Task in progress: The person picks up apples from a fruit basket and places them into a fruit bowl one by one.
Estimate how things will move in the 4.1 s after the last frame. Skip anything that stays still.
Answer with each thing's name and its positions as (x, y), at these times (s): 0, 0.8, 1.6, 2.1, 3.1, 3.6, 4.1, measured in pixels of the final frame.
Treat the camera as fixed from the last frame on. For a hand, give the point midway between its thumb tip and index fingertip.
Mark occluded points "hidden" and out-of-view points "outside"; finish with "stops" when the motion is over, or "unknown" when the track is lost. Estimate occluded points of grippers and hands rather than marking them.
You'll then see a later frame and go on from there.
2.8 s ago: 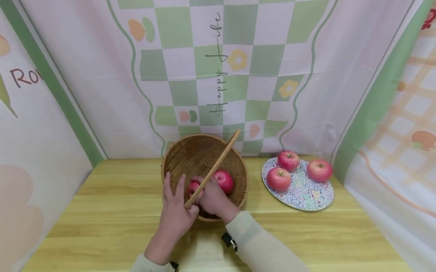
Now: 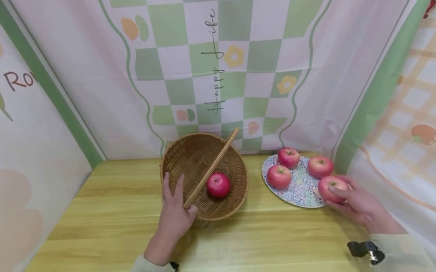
right hand: (339, 182) (336, 179) (343, 180) (352, 165) (260, 162) (231, 171) (223, 177)

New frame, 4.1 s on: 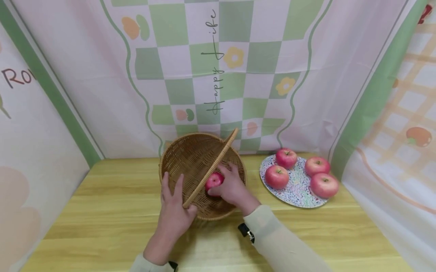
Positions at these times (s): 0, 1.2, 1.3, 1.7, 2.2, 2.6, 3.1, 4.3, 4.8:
deep red apple: (215, 183) (214, 181) (214, 181) (217, 180) (219, 179) (219, 181) (218, 180) (220, 177) (239, 182)
right hand: (221, 177) (218, 179) (218, 179) (221, 174) (225, 172) (224, 174) (222, 176) (227, 172) (248, 177)

